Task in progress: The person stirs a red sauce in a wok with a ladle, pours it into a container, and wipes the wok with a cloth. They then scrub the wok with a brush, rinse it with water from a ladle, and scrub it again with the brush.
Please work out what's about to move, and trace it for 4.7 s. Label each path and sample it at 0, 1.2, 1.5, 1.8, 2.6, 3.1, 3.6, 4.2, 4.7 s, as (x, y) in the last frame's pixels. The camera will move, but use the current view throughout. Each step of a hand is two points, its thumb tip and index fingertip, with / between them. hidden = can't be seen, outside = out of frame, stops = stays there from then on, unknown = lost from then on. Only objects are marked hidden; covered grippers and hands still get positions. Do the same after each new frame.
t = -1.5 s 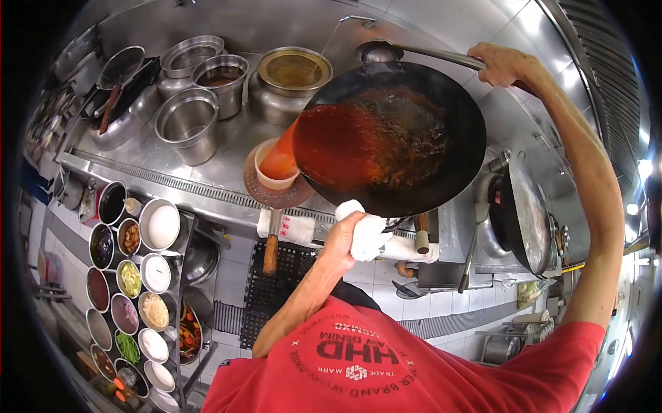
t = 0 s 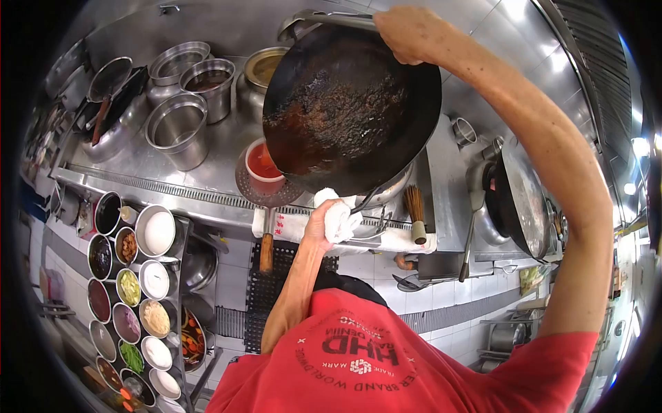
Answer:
black wok: (352, 112) (354, 120) (357, 120) (356, 119) (352, 118) (368, 140) (369, 134) (364, 140) (364, 140)
steel ladle with wooden handle: (346, 21) (345, 161) (328, 183) (345, 178) (317, 181) (347, 96) (314, 93) (400, 162) (385, 169)
white cloth: (337, 217) (329, 215) (328, 214) (324, 213) (322, 202) (349, 201) (352, 194) (302, 227) (294, 225)
left hand: (338, 192)/(346, 196) (336, 187)/(347, 191) (336, 185)/(345, 189) (335, 184)/(346, 188) (336, 171)/(342, 175) (368, 172)/(369, 172) (376, 159)/(374, 165) (333, 205)/(305, 191) (283, 172)/(267, 172)
right hand: (392, 42)/(392, 36) (359, 195)/(360, 180) (359, 222)/(354, 201) (362, 215)/(361, 191) (339, 216)/(331, 203) (369, 102)/(369, 102) (344, 79)/(340, 79) (415, 170)/(415, 170) (365, 170)/(367, 156)

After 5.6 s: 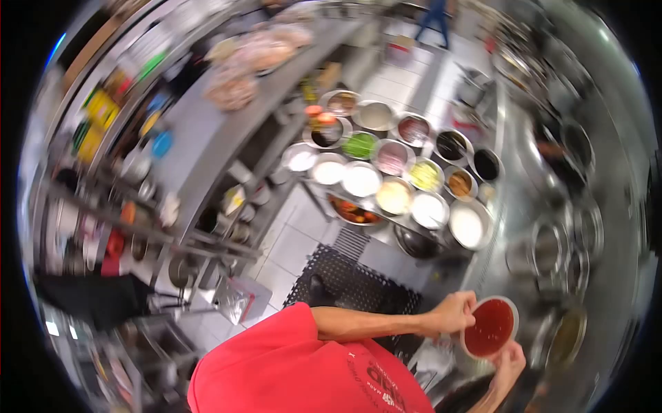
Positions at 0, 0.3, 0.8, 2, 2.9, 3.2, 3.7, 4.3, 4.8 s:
steel ladle with wooden handle: outside outside outside outside outside outside (532, 378) (508, 387) (456, 394)
round plastic container: (488, 327) (411, 237) (199, 129) (152, 123) hidden hidden hidden hidden hidden
left hand: (474, 314)/(474, 305) (350, 229)/(344, 220) (174, 134)/(173, 135) (137, 126)/(141, 127) (365, 377)/(380, 379) outside outside outside outside
right hand: (506, 343)/(505, 336) (432, 248)/(426, 240) (195, 109)/(196, 112) (144, 116)/(146, 122) outside outside (515, 412)/(512, 412) outside outside

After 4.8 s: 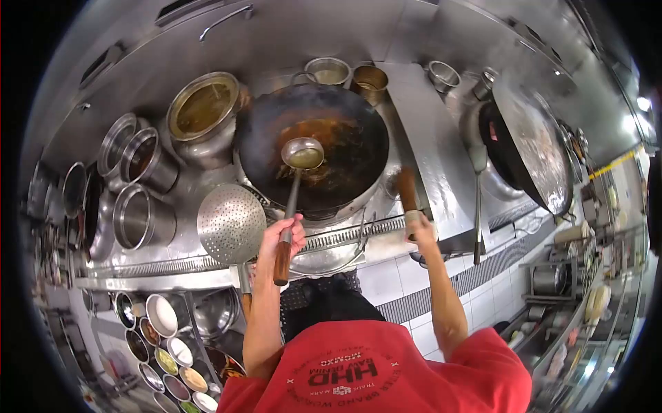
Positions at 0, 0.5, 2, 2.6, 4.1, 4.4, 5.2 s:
steel ladle with wooden handle: (293, 201) (283, 206) (251, 208) (218, 209) (199, 257) stops
white cloth: (270, 274) (270, 274) (270, 274) (270, 274) (265, 280) (285, 303) (318, 221)
bamboo wok brush: (410, 201) (307, 137) (315, 144) (302, 163) (357, 140) (317, 195) (330, 140)
left hand: (293, 210)/(303, 209) (270, 223)/(289, 216) (230, 243)/(236, 206) (215, 261)/(202, 242) (255, 264)/(256, 253) (266, 292)/(280, 277) (309, 194)/(325, 197)
right hand: (408, 222)/(414, 201) (321, 157)/(313, 147) (317, 151)/(316, 138) (298, 185)/(292, 164) (381, 162)/(368, 142) (340, 199)/(326, 180) (352, 161)/(344, 148)

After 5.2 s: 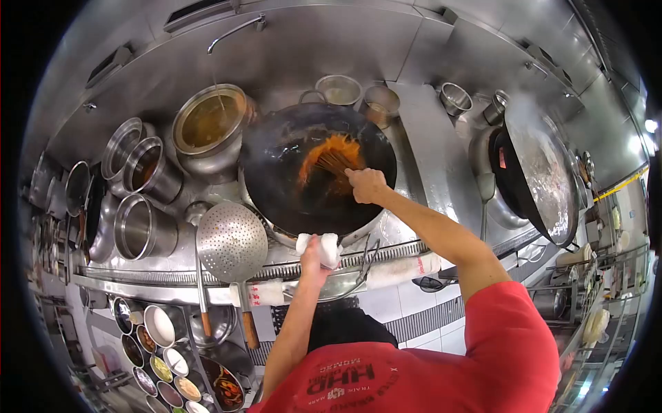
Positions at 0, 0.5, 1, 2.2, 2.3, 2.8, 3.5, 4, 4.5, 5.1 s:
black wok: (319, 169) (320, 170) (317, 183) (328, 152) (314, 163) (321, 173) stops
steel ladle with wooden handle: (200, 268) (200, 268) (200, 268) (200, 268) (200, 268) (200, 268) (200, 268) (219, 172) (227, 133) (238, 104)
white cloth: (321, 249) (320, 249) (295, 265) (291, 260) (281, 256) (327, 255) (217, 326) (221, 303) (228, 330) (225, 333)
bamboo wok brush: (337, 166) (349, 171) (383, 187) (333, 219) (351, 212) (418, 221) (404, 233) stops
left hand: (313, 224)/(329, 227) (326, 222)/(328, 219) (311, 244)/(314, 242) (320, 252)/(298, 238) (311, 244)/(299, 239) (338, 230)/(342, 229) (221, 313)/(199, 302) (192, 307)/(209, 277) (189, 324)/(202, 294) (186, 324)/(206, 300)
right hand: (359, 190)/(352, 176) (376, 186)/(370, 171) (411, 229)/(411, 201) (361, 268)/(366, 237) (380, 262)/(392, 231) (425, 256)/(438, 234) (264, 280)/(266, 255) (202, 236)/(206, 229) (204, 140)/(201, 145) (223, 114)/(226, 116)

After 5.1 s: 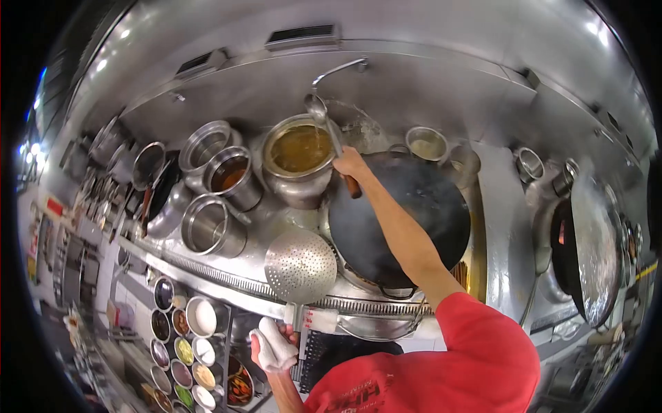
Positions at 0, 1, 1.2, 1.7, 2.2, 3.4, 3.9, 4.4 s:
steel ladle with wooden handle: (335, 142) (455, 258) (472, 288) (504, 284) (484, 290) (479, 297) stops
white cloth: (274, 346) (290, 378) (305, 370) (349, 346) (365, 341) (346, 333) (374, 312) (386, 295)
bamboo wok brush: (460, 276) (460, 276) (460, 276) (460, 276) (460, 276) (527, 193) (463, 218) (368, 254)
left hand: (245, 332)/(271, 316) (275, 362)/(290, 356) (294, 353)/(309, 347) (345, 328)/(359, 322) (358, 323)/(370, 318) (338, 319)/(343, 320) (361, 292)/(376, 292) (389, 274)/(395, 274)
right hand: (326, 154)/(328, 156) (445, 281)/(450, 286) (468, 318)/(469, 313) (502, 327)/(506, 306) (481, 326)/(494, 306) (520, 210)/(531, 194) (485, 244)/(486, 221) (389, 273)/(387, 251)

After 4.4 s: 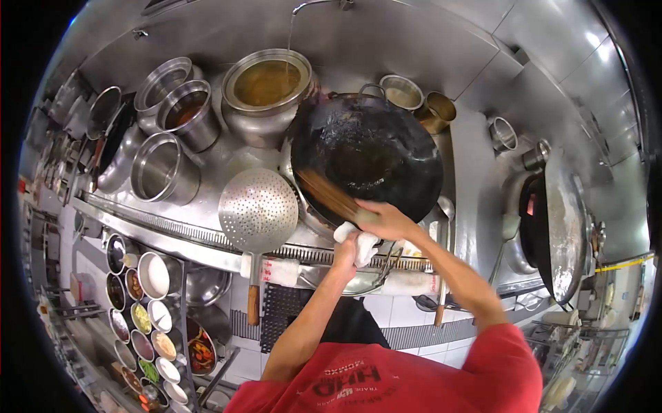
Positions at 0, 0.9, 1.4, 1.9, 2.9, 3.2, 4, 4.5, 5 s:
black wok: (366, 163) (366, 166) (367, 165) (367, 169) (368, 167) (367, 180) (396, 148) (370, 177) (370, 168)
white cloth: (358, 243) (361, 243) (356, 243) (355, 243) (361, 245) (344, 263) (361, 239) (352, 261) (371, 248)
bamboo wok brush: (334, 198) (416, 155) (334, 151) (340, 127) (421, 190) (430, 209) (382, 220) (452, 245) (441, 251)
left hand: (362, 219)/(368, 220) (372, 220)/(375, 222) (364, 221)/(366, 221) (365, 225)/(366, 226) (377, 218)/(377, 223) (363, 239)/(365, 240) (375, 237)/(359, 214) (369, 239)/(367, 238) (383, 225)/(386, 226)
right hand: (362, 217)/(359, 193) (428, 190)/(423, 168) (332, 180)/(343, 159) (333, 159)/(345, 138) (433, 222)/(430, 201) (439, 248)/(450, 220) (389, 277)/(398, 246) (441, 272)/(459, 256) (446, 286)/(458, 273)

